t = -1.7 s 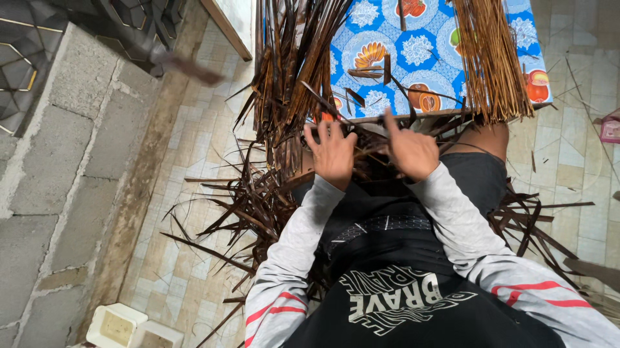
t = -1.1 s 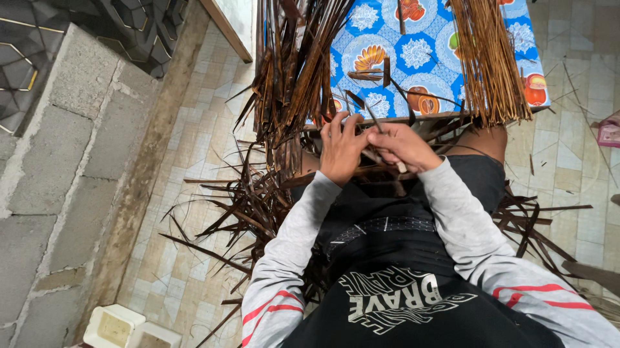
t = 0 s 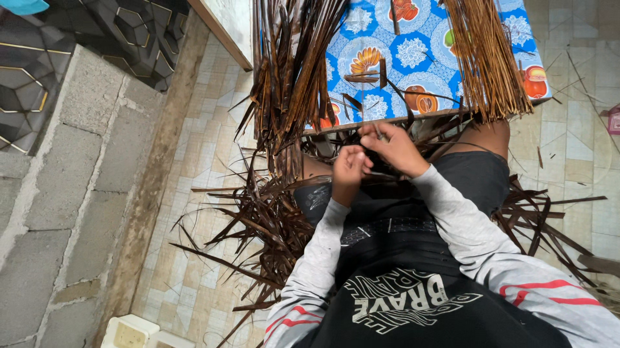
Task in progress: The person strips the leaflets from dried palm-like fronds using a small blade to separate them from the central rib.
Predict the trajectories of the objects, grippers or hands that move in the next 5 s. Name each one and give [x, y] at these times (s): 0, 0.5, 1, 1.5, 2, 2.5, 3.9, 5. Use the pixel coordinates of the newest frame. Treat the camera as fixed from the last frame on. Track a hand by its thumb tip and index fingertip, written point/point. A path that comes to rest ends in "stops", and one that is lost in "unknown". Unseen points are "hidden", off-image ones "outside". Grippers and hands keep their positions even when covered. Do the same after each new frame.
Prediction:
small knife with pale handle: [380, 135] [354, 145] [389, 130] [379, 141] [361, 149] [362, 145] [382, 131] [396, 140]
thin palm leaf rib: [361, 111] [362, 101] [379, 108] [379, 103] [364, 108] [359, 111] [378, 112] [382, 118]
left hand: [361, 152]/[363, 147] [352, 147]/[357, 150] [366, 156]/[373, 160] [363, 163]/[364, 162] [354, 157]/[360, 165] [355, 158]/[362, 161] [362, 164]/[362, 167] [364, 177]/[368, 181]
right hand: [362, 136]/[363, 135] [361, 145]/[349, 137] [385, 118]/[370, 115] [373, 128]/[366, 131] [365, 155]/[352, 140] [366, 151]/[353, 135] [377, 132]/[368, 123] [383, 123]/[374, 117]

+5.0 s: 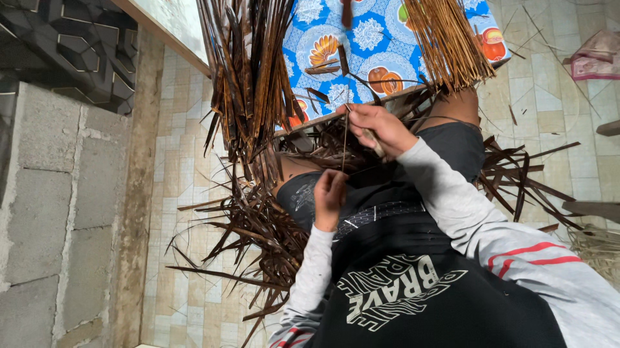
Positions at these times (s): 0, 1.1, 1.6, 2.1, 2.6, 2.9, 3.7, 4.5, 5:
small knife with pale handle: [364, 130] [346, 139] [349, 142] [354, 137] [360, 138] [359, 134] [343, 123] [321, 147] [320, 155]
thin palm leaf rib: [347, 111] [328, 107] [332, 111] [336, 111] [338, 112] [341, 112] [342, 97] [330, 103] [332, 101]
left hand: [341, 172]/[345, 176] [333, 167]/[336, 165] [330, 166]/[333, 163] [333, 169]/[338, 168] [334, 172]/[339, 172] [335, 175]/[341, 173] [336, 155]/[339, 148] [322, 162]/[322, 158] [322, 166]/[321, 161]
right hand: [348, 116]/[338, 111] [341, 133]/[330, 125] [341, 136]/[325, 129] [347, 131]/[332, 122] [352, 130]/[336, 124] [348, 125]/[333, 120] [340, 121]/[333, 111] [323, 153]/[317, 139] [325, 156]/[322, 152]

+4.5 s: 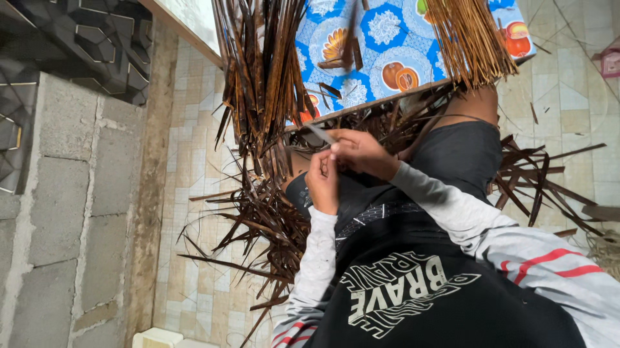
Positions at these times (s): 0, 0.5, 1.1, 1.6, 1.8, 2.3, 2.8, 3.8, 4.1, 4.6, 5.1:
small knife with pale handle: [331, 142] [330, 150] [336, 143] [352, 130] [332, 152] [347, 127] [370, 120] [330, 150] [358, 112] [329, 153] [329, 156]
thin palm leaf rib: [342, 97] [345, 95] [340, 93] [350, 104] [339, 95] [348, 103] [357, 125] [333, 123] [354, 127] [336, 126] [339, 129]
left hand: [333, 157]/[333, 152] [332, 161]/[332, 156] [331, 166]/[331, 160] [336, 170]/[336, 161] [332, 161]/[334, 155] [339, 167]/[342, 161] [340, 177]/[345, 173] [332, 166]/[336, 159] [340, 184]/[345, 180] [329, 169]/[334, 163] [329, 173]/[335, 166]
right hand: [334, 148]/[328, 134] [336, 151]/[333, 147] [342, 145]/[333, 140] [349, 131]/[343, 119] [336, 154]/[328, 143] [348, 129]/[344, 121] [360, 111]/[358, 116] [334, 153]/[330, 148] [359, 114]/[353, 111] [336, 156]/[326, 141] [336, 159]/[324, 144]

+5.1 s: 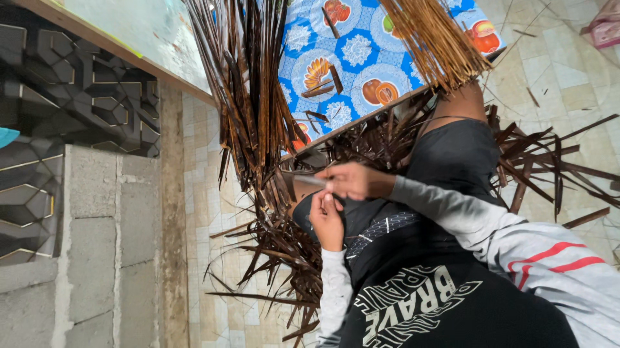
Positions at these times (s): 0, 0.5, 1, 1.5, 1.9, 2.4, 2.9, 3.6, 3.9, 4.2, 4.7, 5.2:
small knife with pale handle: [323, 182] [370, 112] [330, 161] [376, 111] [324, 174] [324, 177] [324, 169] [338, 156] [331, 173] [335, 167] [341, 184] [343, 189]
thin palm leaf rib: [328, 155] [348, 155] [333, 145] [337, 178] [328, 156] [329, 156] [326, 155] [334, 149] [336, 145] [337, 145] [351, 149] [334, 159]
left hand: [327, 197]/[332, 190] [329, 208]/[334, 201] [328, 197]/[329, 189] [331, 216]/[334, 212] [330, 194]/[331, 194] [330, 197]/[330, 191] [324, 198]/[324, 193] [321, 195]/[323, 187] [318, 193]/[321, 187] [322, 193]/[324, 188] [304, 188]/[321, 177] [336, 155]/[344, 163]
right hand: [329, 184]/[317, 171] [364, 114]/[356, 112] [331, 167]/[326, 162] [367, 109]/[363, 112] [331, 177]/[320, 172] [332, 180]/[326, 182] [335, 165]/[324, 171] [341, 155]/[325, 157] [337, 169]/[323, 166] [336, 167]/[324, 170] [339, 178]/[337, 188] [342, 181]/[344, 196]

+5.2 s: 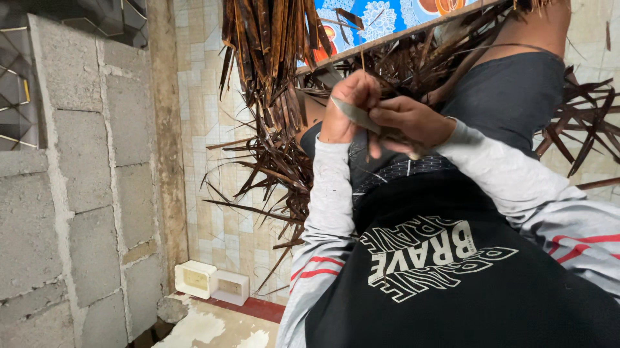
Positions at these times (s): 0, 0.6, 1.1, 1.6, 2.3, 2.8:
small knife with pale handle: [369, 124] [362, 133] [356, 163] [355, 143] [358, 121] [385, 86]
thin palm leaf rib: [365, 82] [349, 75] [352, 80] [358, 84] [358, 74] [353, 54]
left hand: [367, 77]/[374, 89] [347, 60]/[355, 72] [346, 59]/[354, 66] [356, 61]/[363, 69] [361, 60]/[364, 72] [355, 53]/[361, 50]
right hand: [371, 114]/[369, 132] [367, 131]/[378, 140] [359, 158]/[372, 160] [362, 139]/[367, 148] [363, 123]/[375, 131] [374, 95]/[392, 102]

